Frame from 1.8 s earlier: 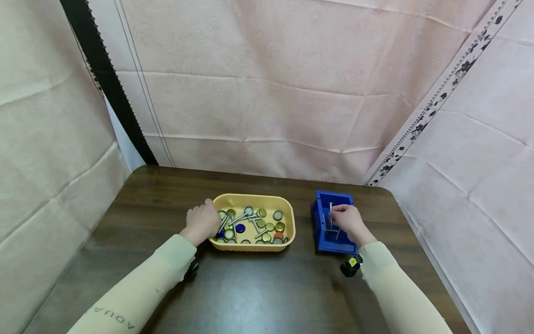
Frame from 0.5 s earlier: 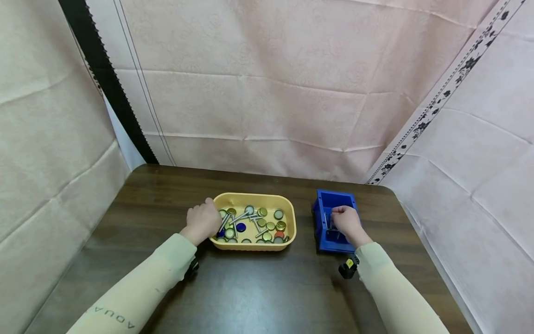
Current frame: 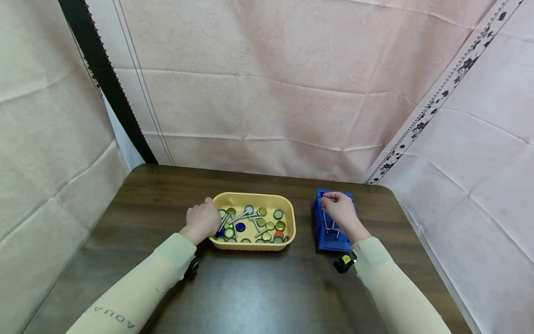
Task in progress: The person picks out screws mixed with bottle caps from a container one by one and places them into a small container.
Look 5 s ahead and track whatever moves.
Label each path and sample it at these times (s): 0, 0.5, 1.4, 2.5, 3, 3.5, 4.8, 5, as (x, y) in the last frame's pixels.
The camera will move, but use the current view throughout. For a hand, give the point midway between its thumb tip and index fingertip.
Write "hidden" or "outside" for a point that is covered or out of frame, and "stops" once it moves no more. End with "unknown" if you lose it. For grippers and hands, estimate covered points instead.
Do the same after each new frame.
right hand: (321, 197) (284, 197) (258, 222) (251, 227) (251, 228) (251, 228) (251, 225) (254, 218)

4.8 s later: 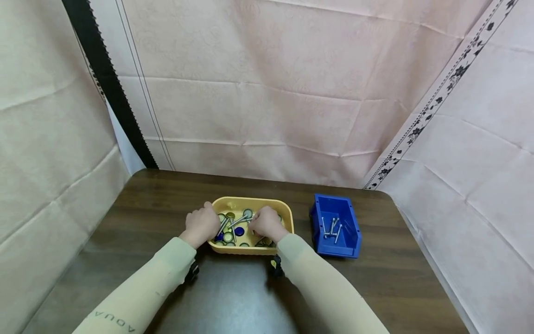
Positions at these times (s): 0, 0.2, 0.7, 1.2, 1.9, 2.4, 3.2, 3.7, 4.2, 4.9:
silver screw: (252, 220) (252, 221) (270, 211) (303, 208) (330, 220) (330, 225) (328, 224) hidden hidden (334, 225)
right hand: (251, 229) (253, 221) (268, 209) (301, 206) (329, 217) (329, 222) (327, 222) (322, 211) (287, 207) (263, 228)

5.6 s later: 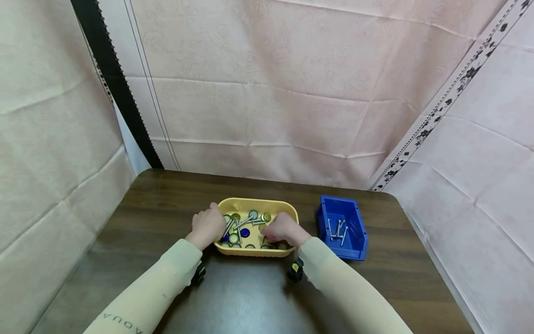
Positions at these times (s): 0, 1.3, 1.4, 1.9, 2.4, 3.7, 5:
silver screw: hidden (264, 238) (263, 237) (271, 227) (284, 220) (319, 212) (334, 224)
right hand: (263, 235) (263, 236) (263, 234) (267, 224) (282, 214) (319, 205) (333, 215)

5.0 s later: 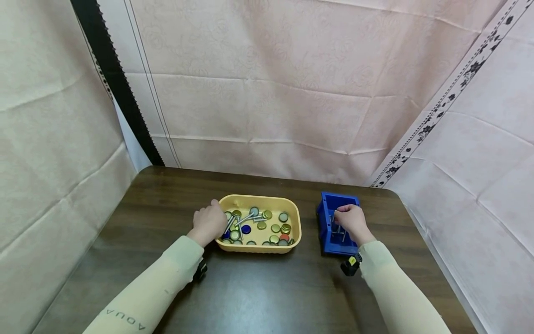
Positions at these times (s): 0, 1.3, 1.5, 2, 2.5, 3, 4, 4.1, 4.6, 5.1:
silver screw: (260, 220) (260, 220) (260, 220) (260, 220) (260, 220) (261, 218) (261, 215) (263, 214) (268, 220) (269, 214)
right hand: (334, 212) (333, 206) (320, 198) (267, 210) (256, 221) (257, 224) (262, 222) (263, 221) (266, 218) (266, 212)

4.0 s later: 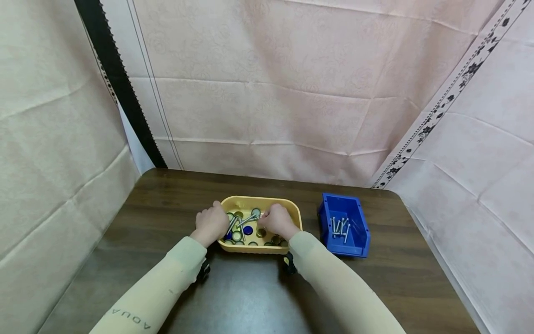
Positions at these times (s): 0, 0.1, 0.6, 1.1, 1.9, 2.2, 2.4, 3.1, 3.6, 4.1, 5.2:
silver screw: (263, 216) (265, 215) (269, 221) (271, 214) (298, 206) (310, 206) (319, 205) (336, 212) (335, 219) (334, 225) hidden
right hand: (263, 223) (264, 221) (267, 219) (267, 213) (295, 202) (309, 202) (318, 201) (335, 208) (334, 213) (334, 213) (259, 212)

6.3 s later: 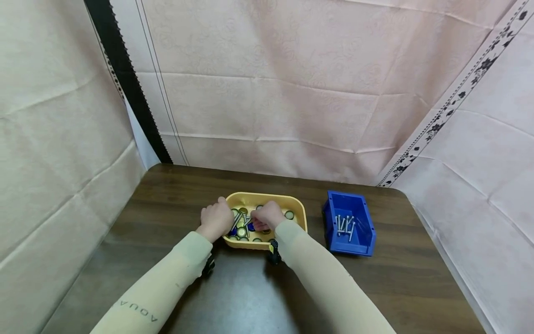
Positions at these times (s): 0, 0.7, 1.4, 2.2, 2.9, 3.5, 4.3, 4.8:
silver screw: (249, 222) (265, 218) (271, 217) (285, 208) (316, 205) (342, 213) (341, 222) hidden
right hand: (250, 217) (262, 217) (268, 215) (283, 205) (314, 201) (340, 208) (340, 205) (292, 193)

